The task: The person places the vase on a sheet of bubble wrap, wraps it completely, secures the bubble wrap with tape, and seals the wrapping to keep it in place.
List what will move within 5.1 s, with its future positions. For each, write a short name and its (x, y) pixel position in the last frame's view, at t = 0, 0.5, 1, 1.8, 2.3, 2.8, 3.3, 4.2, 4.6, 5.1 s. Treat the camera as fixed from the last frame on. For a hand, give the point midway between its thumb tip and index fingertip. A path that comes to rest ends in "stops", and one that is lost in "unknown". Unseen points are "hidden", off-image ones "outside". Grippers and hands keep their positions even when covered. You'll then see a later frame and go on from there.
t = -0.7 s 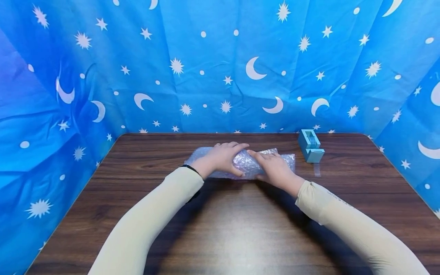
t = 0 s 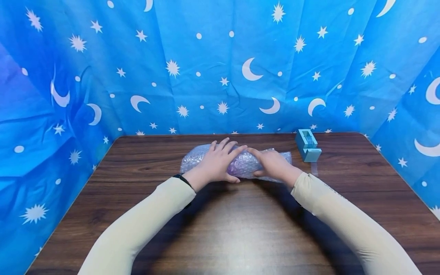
vase in bubble wrap: (236, 163) (237, 161) (236, 159) (237, 155) (237, 153) (236, 153) (236, 158) (237, 164) stops
right hand: (239, 161) (239, 160) (240, 157) (242, 154) (240, 153) (247, 149) (250, 159) (242, 168) stops

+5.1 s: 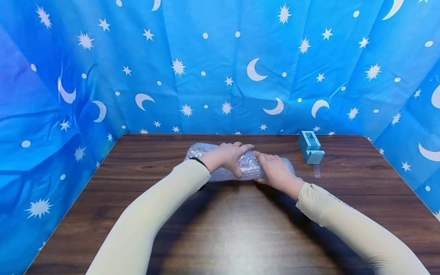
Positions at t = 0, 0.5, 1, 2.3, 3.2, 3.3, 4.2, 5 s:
vase in bubble wrap: (239, 163) (239, 159) (241, 157) (242, 154) (238, 157) (237, 159) (236, 164) (240, 161)
left hand: (238, 160) (239, 161) (238, 160) (238, 156) (231, 156) (229, 157) (228, 160) (230, 155)
right hand: (245, 165) (246, 162) (246, 159) (246, 154) (243, 153) (242, 155) (243, 157) (247, 160)

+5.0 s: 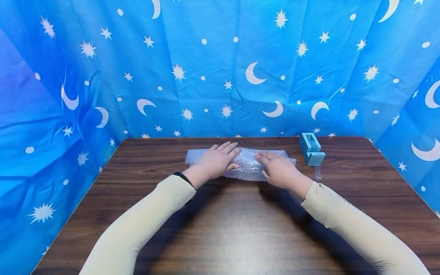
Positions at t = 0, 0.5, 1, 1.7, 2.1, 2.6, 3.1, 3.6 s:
right hand: (248, 162) (243, 161) (242, 158) (248, 153) (248, 162) (249, 161) (247, 158) (249, 156)

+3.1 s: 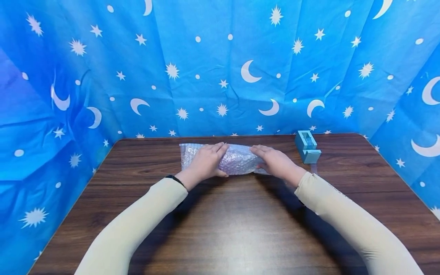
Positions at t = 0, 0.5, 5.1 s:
right hand: (244, 157) (245, 156) (299, 164)

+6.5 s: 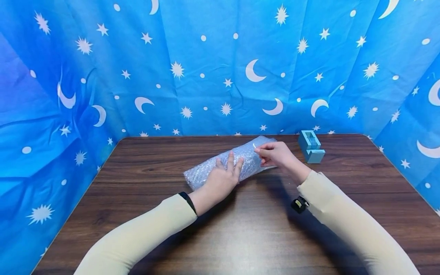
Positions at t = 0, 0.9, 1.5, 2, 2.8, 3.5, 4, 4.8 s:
strip of clear tape: (254, 147) (246, 155) (247, 159) (248, 158) (248, 161) (248, 166) (247, 166) (247, 162)
right hand: (246, 151) (238, 154) (241, 155) (243, 155) (243, 163) (245, 173) (240, 176) (239, 171)

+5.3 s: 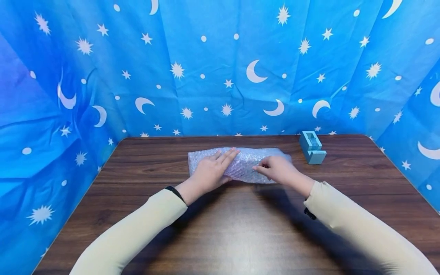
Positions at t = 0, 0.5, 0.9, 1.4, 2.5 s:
vase in bubble wrap: (240, 165) (241, 166) (240, 166) (236, 168) (244, 176)
right hand: (245, 170) (246, 167) (245, 166) (243, 160) (244, 161)

